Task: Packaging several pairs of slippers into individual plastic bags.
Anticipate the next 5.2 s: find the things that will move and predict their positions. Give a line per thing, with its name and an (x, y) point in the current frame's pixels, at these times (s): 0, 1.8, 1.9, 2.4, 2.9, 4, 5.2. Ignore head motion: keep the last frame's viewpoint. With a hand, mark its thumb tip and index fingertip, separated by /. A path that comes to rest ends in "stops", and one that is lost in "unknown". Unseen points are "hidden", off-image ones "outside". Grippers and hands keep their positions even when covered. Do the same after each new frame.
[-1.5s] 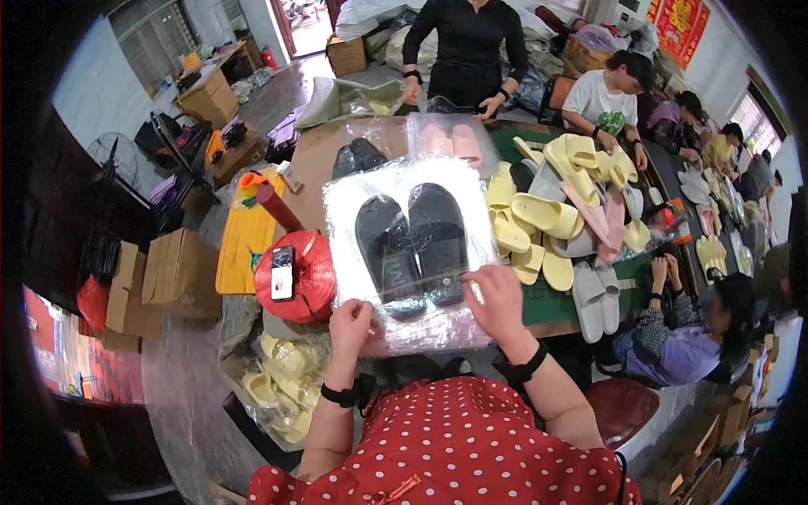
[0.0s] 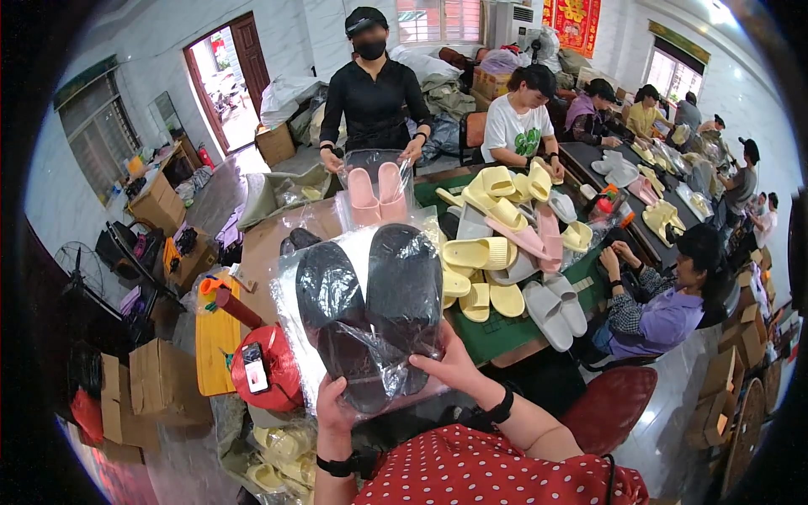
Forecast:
bagged pair of black slippers: (371, 313) (287, 476) (276, 472) stops
pair of yellow slippers: hidden hidden hidden hidden hidden (501, 254) (398, 325)
left hand: (345, 381)/(351, 355) (322, 494)/(307, 481) (321, 492)/(303, 479) (284, 405)/(255, 393) (365, 385)/(348, 361) (372, 381)/(354, 359) (365, 360)/(342, 343)
right hand: (412, 358)/(421, 325) (370, 373)/(372, 351) (371, 372)/(374, 350) (483, 321)/(489, 314) (479, 282)/(480, 274) (494, 285)/(498, 277) (424, 306)/(415, 301)

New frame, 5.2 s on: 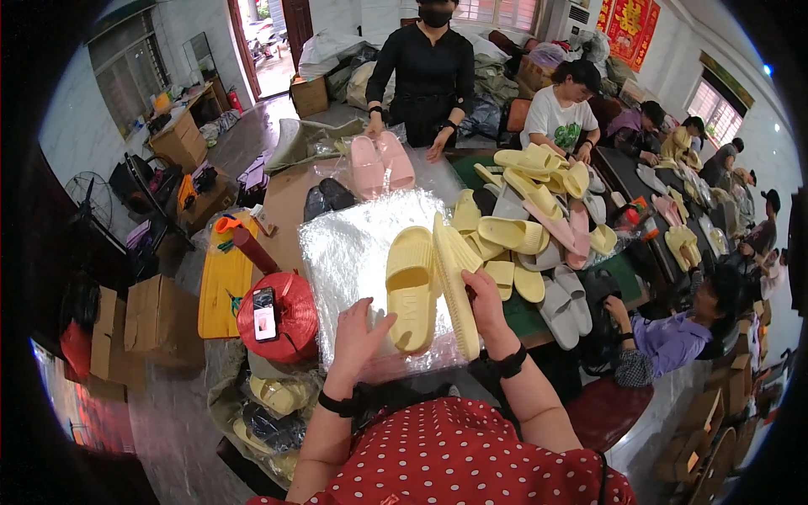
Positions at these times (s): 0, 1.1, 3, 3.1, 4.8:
pair of yellow slippers: (432, 288) (400, 291) (474, 343) (472, 342) (411, 290)
clear plastic bag: hidden (384, 277) (382, 277) (380, 277) (403, 286)
left hand: (389, 319)/(367, 299) (378, 315)/(347, 297) (393, 311)/(393, 307) (392, 311)/(392, 307) (415, 366)/(442, 356)
right hand: (462, 273)/(453, 266) (395, 287)/(414, 283) (489, 367)/(490, 344) (489, 368)/(489, 345) (411, 306)/(410, 296)

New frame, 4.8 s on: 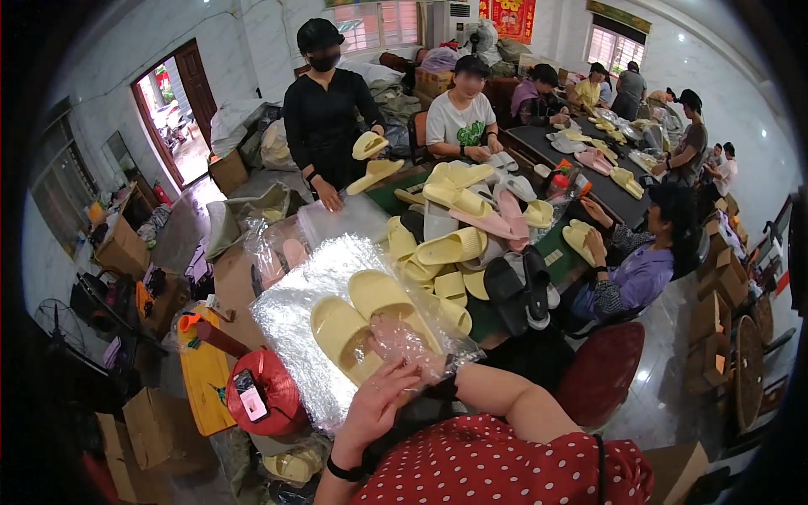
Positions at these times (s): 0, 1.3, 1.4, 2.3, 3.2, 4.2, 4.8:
pair of yellow slippers: (372, 328) (363, 317) (363, 317) (363, 319) (318, 356) (292, 458) (287, 477)
clear plastic bag: (357, 328) (360, 325) (359, 326) (362, 327) (326, 358) (292, 458) (289, 476)
left hand: (396, 395)/(416, 379) (351, 390)/(322, 369) (347, 392)/(316, 373) (353, 365)/(351, 355) (353, 405)/(336, 390) (271, 443)/(266, 436) (277, 467)/(261, 458)
right hand: (378, 342)/(375, 334) (410, 330)/(418, 303) (405, 339)/(419, 304) (412, 353)/(415, 322) (392, 378)/(367, 350) (388, 364)/(387, 344) (463, 328)/(466, 317)

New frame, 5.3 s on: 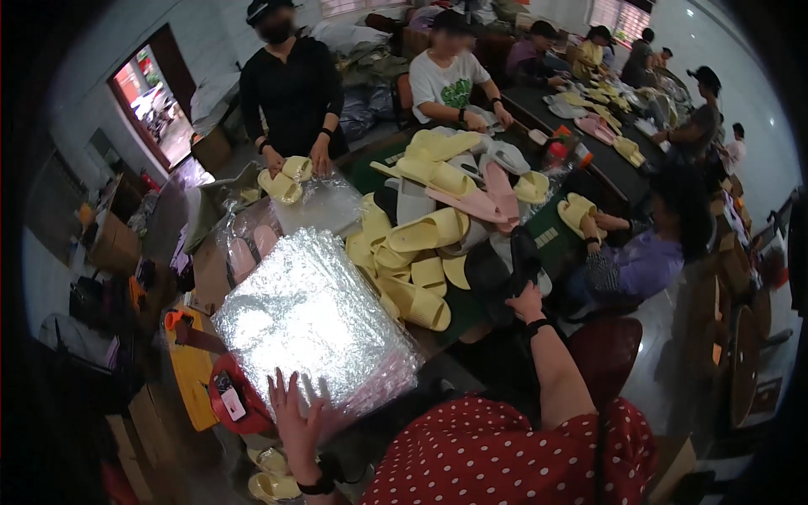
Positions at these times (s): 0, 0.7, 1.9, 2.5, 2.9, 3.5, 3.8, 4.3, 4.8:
pair of black slippers: (505, 270) (503, 273) (393, 278) (322, 349) stops
left hand: (317, 403)/(292, 379) (346, 394)/(322, 372) (342, 384)/(324, 362) (348, 402)/(336, 382) (351, 399)/(333, 371) stops
right hand: (507, 303)/(530, 281) (510, 290)/(523, 281) (419, 290)/(427, 284) (319, 355)/(333, 337) stops

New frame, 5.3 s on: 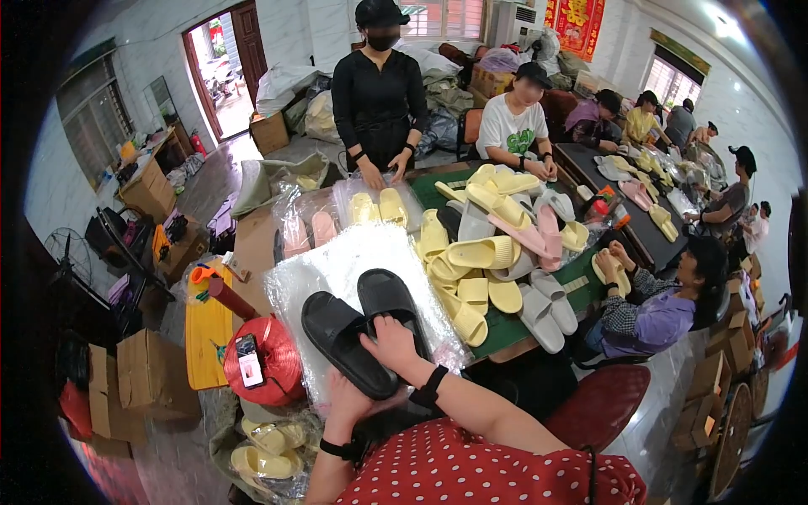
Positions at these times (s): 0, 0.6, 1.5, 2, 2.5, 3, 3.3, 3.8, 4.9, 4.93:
pair of black slippers: (367, 330) (368, 330) (442, 315) (503, 329) (427, 392) (434, 385) (399, 354) (367, 310) (361, 323) (361, 323)
left hand: (382, 385)/(373, 361) (398, 391)/(379, 358) (389, 387)/(366, 352) (386, 386)/(370, 349) (376, 359)/(377, 349) (388, 365)/(396, 350) (398, 379)/(409, 362) (387, 391)/(390, 367) (330, 402)/(318, 374) (331, 402)/(318, 375)
right hand: (362, 336)/(377, 324) (360, 336)/(377, 324) (442, 316)/(454, 320) (515, 332)/(517, 322) (450, 391)/(437, 372) (439, 394)/(454, 388) (404, 365)/(413, 360) (359, 311)/(372, 303) (419, 374)/(413, 361) (425, 369)/(418, 356)

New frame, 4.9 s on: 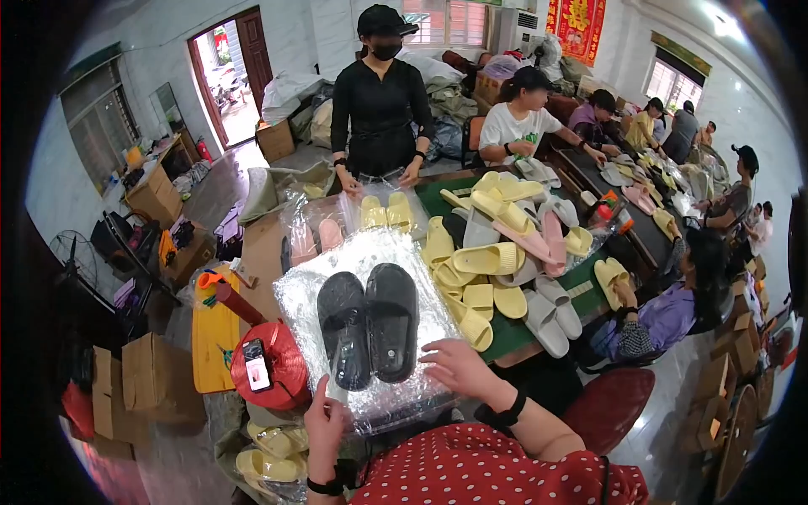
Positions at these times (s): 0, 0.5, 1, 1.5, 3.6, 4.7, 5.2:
pair of black slippers: (367, 326) (367, 326) (367, 326) (367, 326) (263, 463) (287, 466) hidden
clear plastic bag: (367, 333) (372, 332) (370, 331) (370, 331) (267, 466) (285, 466) hidden
green woven sack: (265, 453) (265, 453) (265, 453) (265, 453) (265, 453) (287, 455) (289, 444)
left hand: (338, 405)/(325, 379) (343, 412)/(336, 388) (368, 430)/(369, 406) (346, 373)/(350, 383) (279, 490)/(275, 489) (283, 492)/(269, 471) (353, 460)/(346, 451)
right hand: (432, 372)/(425, 360) (461, 393)/(445, 385) (457, 367)/(451, 362) (453, 331)/(452, 322) (368, 387)/(363, 376) (366, 456)/(357, 454) (357, 455)/(358, 453)

